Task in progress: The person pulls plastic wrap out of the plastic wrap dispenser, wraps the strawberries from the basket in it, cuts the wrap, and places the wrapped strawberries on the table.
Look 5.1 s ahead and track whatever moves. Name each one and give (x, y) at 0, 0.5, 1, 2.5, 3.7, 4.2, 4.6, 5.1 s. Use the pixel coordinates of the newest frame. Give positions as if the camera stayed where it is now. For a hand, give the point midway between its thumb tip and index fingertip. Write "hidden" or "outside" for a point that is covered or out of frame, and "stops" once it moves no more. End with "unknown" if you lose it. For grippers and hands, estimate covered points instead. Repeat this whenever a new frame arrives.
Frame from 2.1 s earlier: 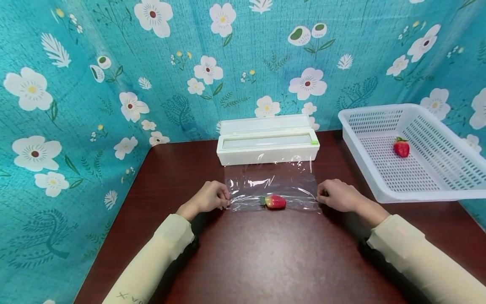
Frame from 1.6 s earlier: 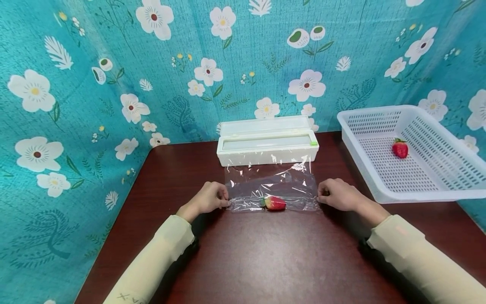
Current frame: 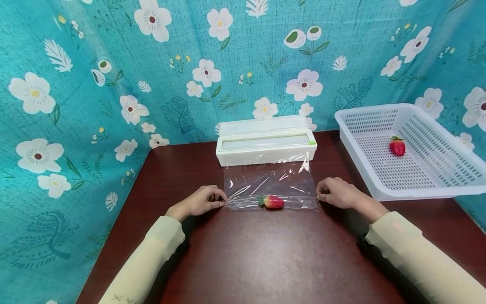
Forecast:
red strawberry with pale top: (273, 202) (273, 202) (274, 202) (273, 202) (274, 197) (273, 194) stops
left hand: (229, 203) (252, 206) (261, 207) (239, 207) (238, 201) (235, 196) (236, 192) (236, 190)
right hand: (323, 197) (301, 197) (291, 206) (316, 204) (318, 195) (318, 191) stops

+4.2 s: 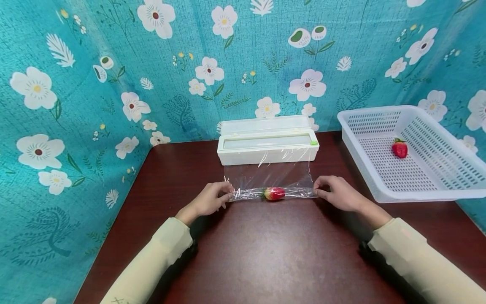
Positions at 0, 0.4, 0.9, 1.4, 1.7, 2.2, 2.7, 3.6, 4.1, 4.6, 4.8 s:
left hand: (236, 195) (237, 192) (237, 190) (237, 189) (238, 188) (236, 187) (265, 187) (262, 190) (248, 191) (236, 192) (237, 191)
right hand: (320, 191) (320, 189) (321, 189) (321, 189) (320, 188) (319, 184) (293, 185) (295, 189) (307, 189) (319, 188) (320, 188)

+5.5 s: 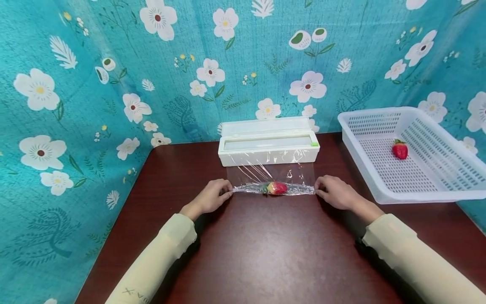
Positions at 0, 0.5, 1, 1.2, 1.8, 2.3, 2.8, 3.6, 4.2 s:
left hand: (235, 193) (234, 195) (246, 194) (247, 193) (244, 182) (249, 179) (279, 157) (243, 190) (271, 163)
right hand: (321, 191) (321, 189) (312, 193) (311, 193) (311, 181) (313, 170) (318, 146) (317, 187) (317, 149)

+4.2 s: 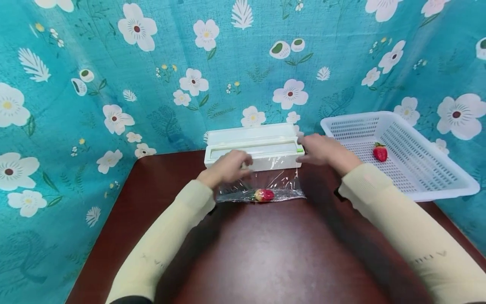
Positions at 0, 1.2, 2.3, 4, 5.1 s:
green slide cutter of the dispenser: (300, 150) hidden (209, 159) stops
left hand: (257, 170) (306, 152) (214, 160) (209, 167) (225, 199)
right hand: (301, 154) (299, 157) (299, 150) (302, 150) (308, 195)

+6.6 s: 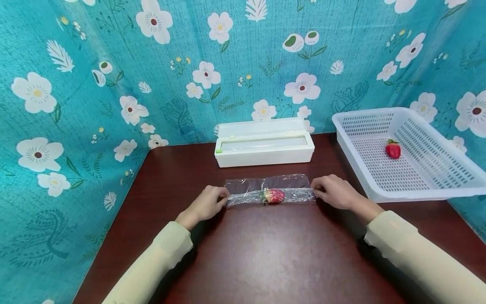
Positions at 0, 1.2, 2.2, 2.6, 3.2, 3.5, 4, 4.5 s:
left hand: (233, 198) (240, 206) (237, 202) (236, 199) (237, 193) (239, 191) (239, 192) (236, 198)
right hand: (317, 192) (307, 202) (319, 199) (322, 194) (322, 193) (321, 194) (320, 193) (316, 194)

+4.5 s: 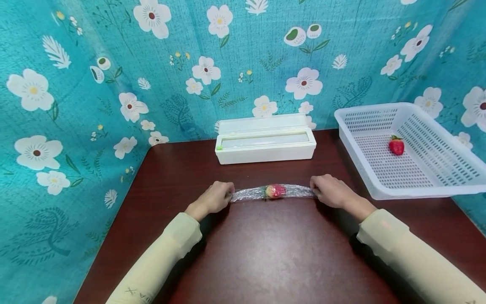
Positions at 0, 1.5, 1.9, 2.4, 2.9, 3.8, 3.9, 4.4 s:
left hand: (237, 196) (254, 195) (246, 197) (235, 199) (236, 194) (265, 192) stops
right hand: (317, 191) (298, 194) (305, 194) (312, 194) (308, 189) (277, 195) stops

